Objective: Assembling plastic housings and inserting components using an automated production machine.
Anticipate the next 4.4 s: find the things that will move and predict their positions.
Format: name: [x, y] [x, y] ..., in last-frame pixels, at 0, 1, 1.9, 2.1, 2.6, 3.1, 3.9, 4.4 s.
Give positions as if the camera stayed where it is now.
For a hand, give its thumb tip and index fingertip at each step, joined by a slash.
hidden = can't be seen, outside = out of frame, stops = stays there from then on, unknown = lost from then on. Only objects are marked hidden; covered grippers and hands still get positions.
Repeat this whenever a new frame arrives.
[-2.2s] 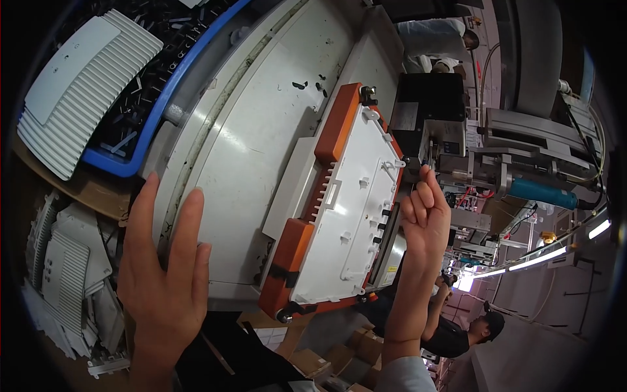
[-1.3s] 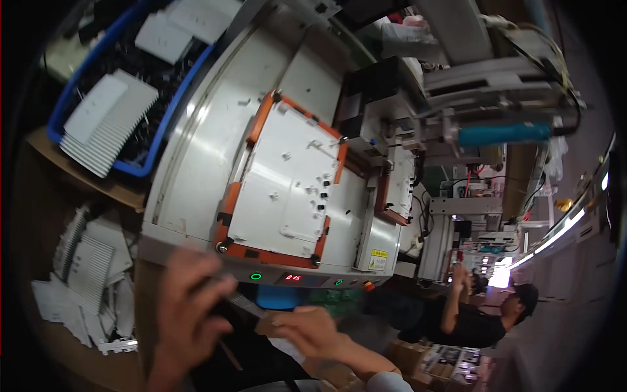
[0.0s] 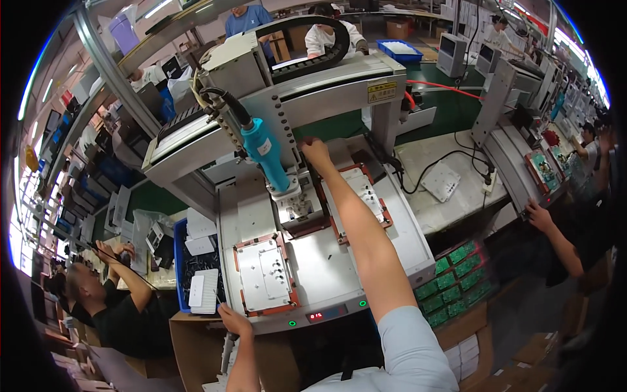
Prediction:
right hand: [301, 141]/[306, 140] [430, 217]/[432, 215] [428, 222]/[431, 225] [429, 221]/[432, 225] [430, 220]/[434, 222] [430, 221]/[434, 223] stops

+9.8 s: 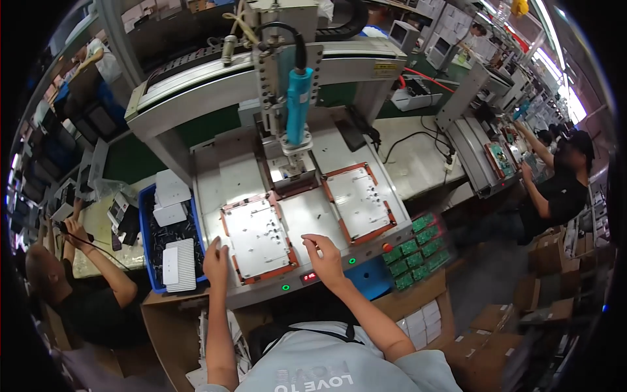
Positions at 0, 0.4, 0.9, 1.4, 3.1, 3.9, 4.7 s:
metal tweezers: hidden hidden hidden [231, 255] hidden [356, 138] hidden
left hand: [224, 249]/[217, 240] [237, 247]/[226, 233] [219, 251]/[214, 245] [230, 260]/[234, 254] [311, 253]/[314, 251] [312, 194]/[318, 194] [306, 221]/[309, 219]
right hand: [309, 242]/[307, 237] [304, 248]/[302, 244] [291, 257]/[290, 252] [253, 286]/[242, 272] [295, 119]/[295, 122] [376, 136]/[366, 134] [299, 122]/[298, 123]

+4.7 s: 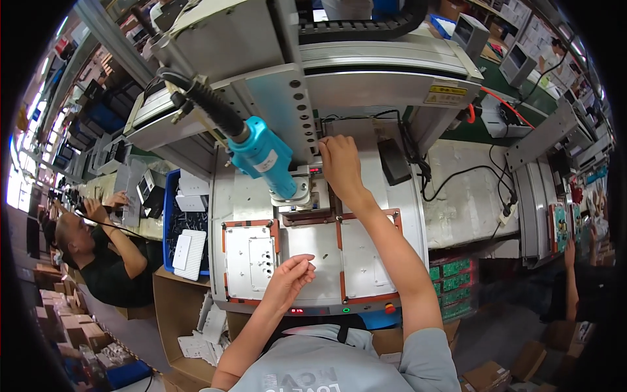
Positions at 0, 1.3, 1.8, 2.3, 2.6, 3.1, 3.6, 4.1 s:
metal tweezers: hidden [381, 246] [384, 261] [406, 253] [419, 247] [440, 238] [413, 223] [406, 268]
left hand: [305, 261]/[311, 258] [315, 229]/[326, 232] [317, 238]/[328, 238] [310, 253]/[321, 251] [306, 268]/[316, 263] [304, 280]/[314, 282] [295, 292]/[306, 295] [309, 298]/[320, 299]
right hand: [323, 143]/[323, 142] [405, 244]/[393, 242] [328, 251]/[329, 242] [334, 157]/[336, 150] [352, 152]/[350, 147] [465, 223]/[447, 221] [423, 238]/[420, 229] [405, 287]/[408, 268]

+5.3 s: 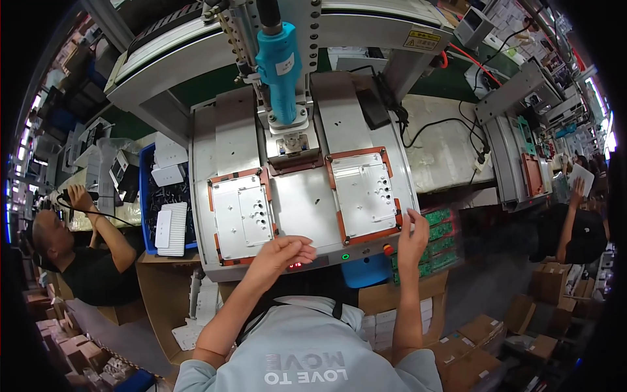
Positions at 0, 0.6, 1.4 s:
left hand: [298, 242]/[309, 243] [253, 237]/[264, 236] [282, 234]/[292, 233]
right hand: [409, 216]/[412, 210] [383, 194]/[390, 195] [382, 190]/[391, 189]

